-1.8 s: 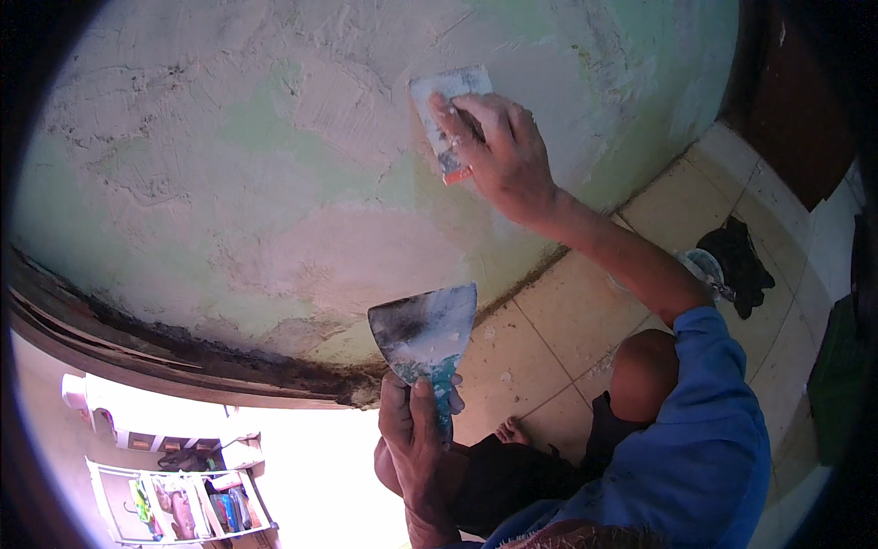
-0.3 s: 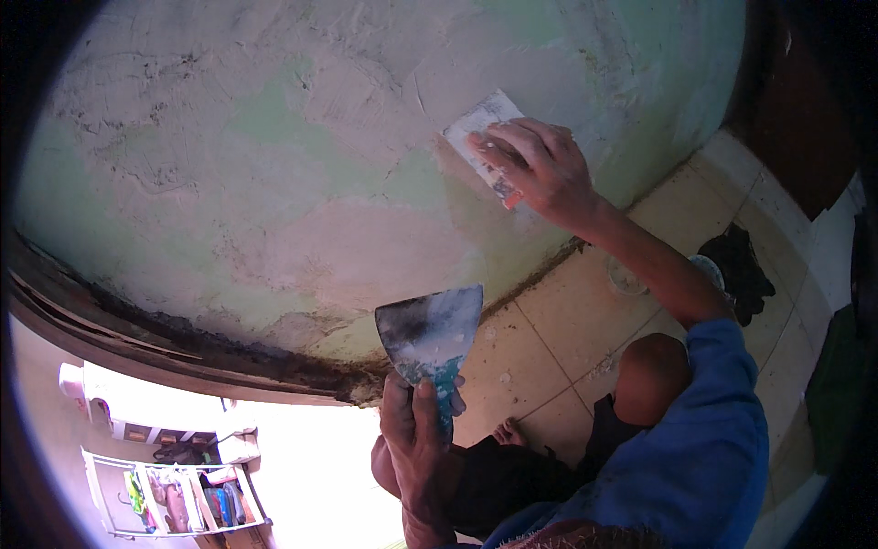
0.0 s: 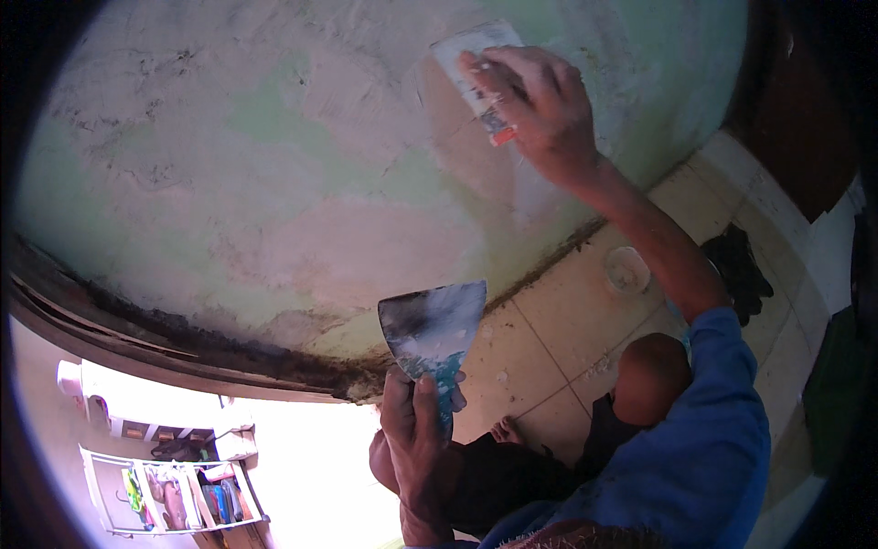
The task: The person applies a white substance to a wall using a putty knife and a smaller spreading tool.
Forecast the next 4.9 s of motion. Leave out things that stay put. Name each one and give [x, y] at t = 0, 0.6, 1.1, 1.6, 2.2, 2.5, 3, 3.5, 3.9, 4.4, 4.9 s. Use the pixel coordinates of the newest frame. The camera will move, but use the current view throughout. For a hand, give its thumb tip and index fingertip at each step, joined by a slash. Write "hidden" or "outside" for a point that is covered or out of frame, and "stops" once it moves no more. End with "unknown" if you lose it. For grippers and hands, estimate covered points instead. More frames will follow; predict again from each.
rectangular spreader with orange edge: [484, 78] [540, 85] [563, 82] [607, 82] [581, 85] [506, 105] [501, 87] [601, 60] [584, 92] [631, 94] [598, 97]
left hand: [421, 378]/[435, 364] [420, 379]/[435, 370] [426, 372]/[441, 365] [427, 373]/[442, 364] [426, 374]/[440, 361] [430, 370]/[444, 361] stops
right hand: [499, 103]/[467, 66] [551, 112]/[523, 73] [562, 111]/[551, 64] [600, 104]/[611, 59] [562, 114]/[573, 61] [519, 136]/[507, 87] [502, 131]/[499, 71] [591, 83]/[594, 43] [576, 117]/[580, 72] [619, 109]/[633, 76] [578, 125]/[600, 79]

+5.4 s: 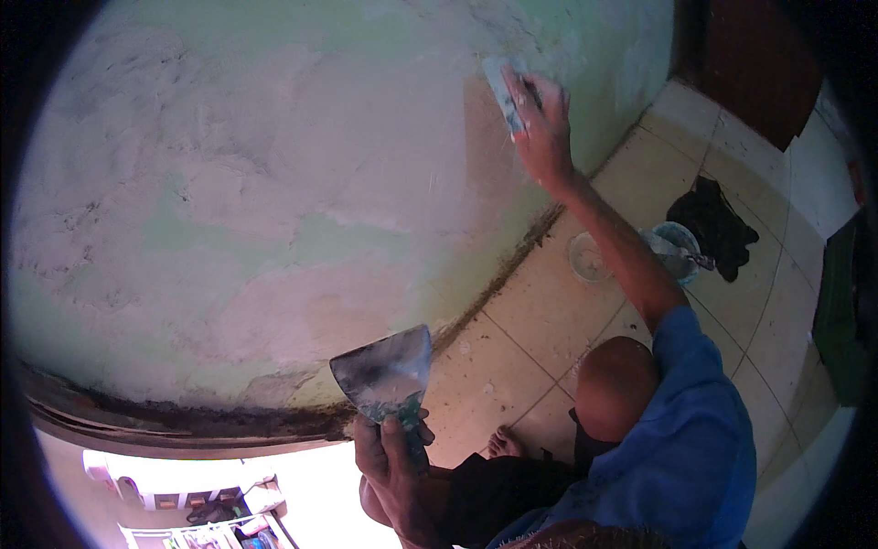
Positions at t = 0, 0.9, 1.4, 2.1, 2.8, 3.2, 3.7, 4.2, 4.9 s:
wide putty knife with teal handle: [388, 391] [395, 385] [394, 387] [380, 385] [557, 310] [612, 332] [581, 315] [561, 303] [652, 324]
rectangular spreader with orange edge: [510, 96] [505, 128] [560, 92] [476, 171] [693, 192] [700, 283] [613, 318] [590, 307] [673, 347]
narrow putty knife with dark handle: [686, 255] [686, 255] [686, 255] [686, 255] [686, 255] [686, 255] [686, 255] [671, 249] [669, 247]
left hand: [386, 416]/[393, 397] [390, 411]/[401, 400] [388, 411]/[400, 400] [379, 415]/[374, 398] [556, 333]/[552, 324] [617, 346]/[615, 343] [606, 334]/[594, 319] [584, 323]/[573, 307] [661, 354]/[663, 339]
right hand: [505, 119]/[503, 74] [504, 144]/[503, 96] [549, 107]/[551, 67] [505, 171]/[484, 146] [695, 200]/[694, 200] [715, 283]/[708, 274] [625, 332]/[615, 328] [689, 256]/[692, 243] [687, 251]/[686, 247]

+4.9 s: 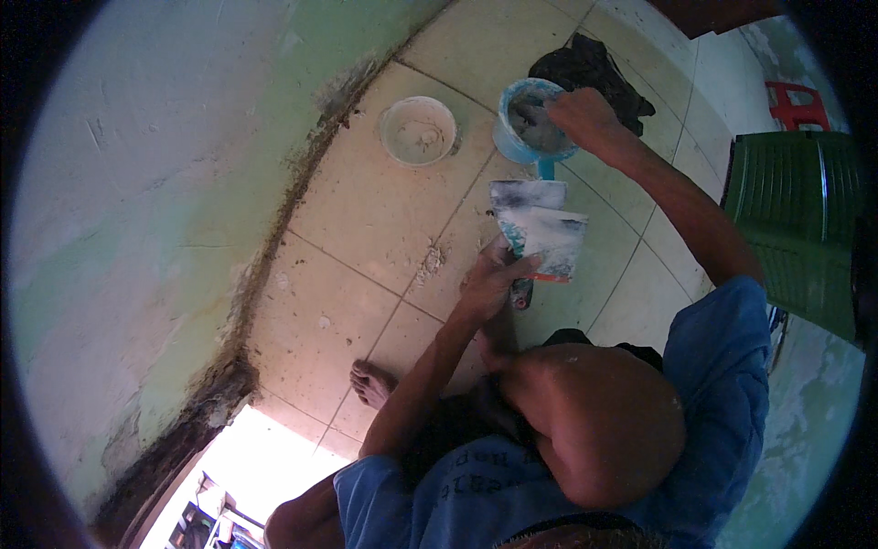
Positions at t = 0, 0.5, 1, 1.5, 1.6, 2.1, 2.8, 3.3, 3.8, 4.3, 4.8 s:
wide putty knife with teal handle: [519, 217] [502, 212] [487, 213] [475, 210] [473, 210] [442, 213] [424, 201] [409, 231] [360, 223] [392, 205] [327, 215]
rectangular spreader with orange edge: [553, 246] [530, 231] [510, 236] [504, 237] [504, 239] [475, 235] [458, 266] [438, 300] [403, 277] [457, 208] [511, 143]
narrow putty knife with dark handle: [542, 115] [526, 132] [508, 138] [503, 137] [503, 140] [528, 132] [523, 139] [515, 136] [533, 128] [524, 155] [524, 155]
blue plastic dipper: [536, 122] [515, 132] [498, 136] [491, 136] stops
left hand: [537, 258]/[536, 234] [519, 248]/[514, 225] [496, 253]/[496, 235] [489, 252]/[491, 233] [488, 252]/[490, 234] [457, 248]/[455, 228] [429, 266]/[444, 214] [414, 305]/[424, 235] [379, 285]/[377, 226] [424, 230]/[407, 192] [351, 243]/[352, 216]
right hand: [562, 117]/[561, 113] [546, 137]/[552, 132] [518, 142]/[528, 127] [513, 149]/[528, 136] [514, 152]/[529, 137] [554, 148]/[562, 131] [545, 141]/[546, 115] [534, 131]/[532, 111] [562, 130]/[555, 109] [500, 211]/[485, 199] [530, 169]/[519, 154]

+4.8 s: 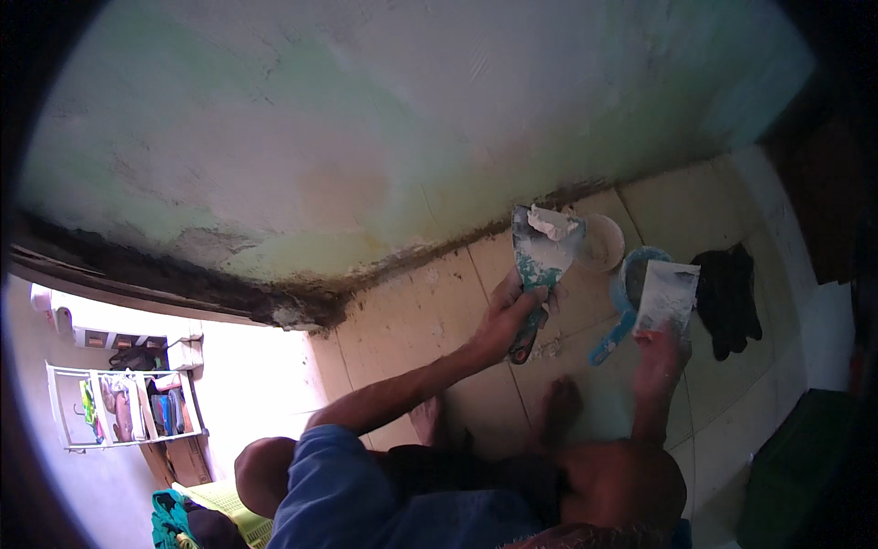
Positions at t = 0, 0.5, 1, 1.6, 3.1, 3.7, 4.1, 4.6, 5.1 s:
wide putty knife with teal handle: [540, 261] [453, 277] [399, 284] [317, 309] [465, 357] [461, 359] [462, 358] [466, 356] [434, 362]
rectangular spreader with orange edge: [665, 301] [749, 201] [454, 243] [491, 252] [210, 186] [213, 153] [240, 99] outside [292, 67]
left hand: [544, 289]/[552, 274] [445, 309]/[467, 287] [394, 310]/[421, 298] [320, 332]/[337, 318] [464, 381]/[474, 376] [459, 380]/[471, 373] [460, 380]/[472, 372] [460, 379]/[466, 371] [441, 382]/[447, 375]
right hand: [667, 325]/[665, 312] [742, 247]/[730, 221] [492, 265]/[451, 233] [505, 261]/[498, 244] [236, 199]/[209, 204] [246, 150]/[210, 179] [276, 90]/[233, 127] outside/[310, 0] [336, 89]/[252, 50]

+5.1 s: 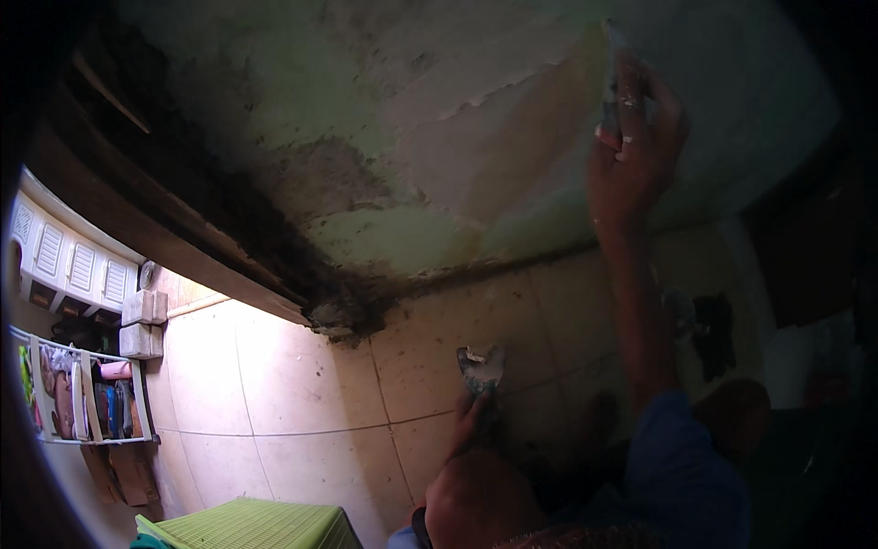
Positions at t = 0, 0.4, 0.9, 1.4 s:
rectangular spreader with orange edge: [612, 85] [496, 127] [491, 226] [462, 100]
right hand: [611, 118]/[619, 55] [502, 150]/[494, 93] [489, 252]/[474, 212] [459, 99]/[436, 79]

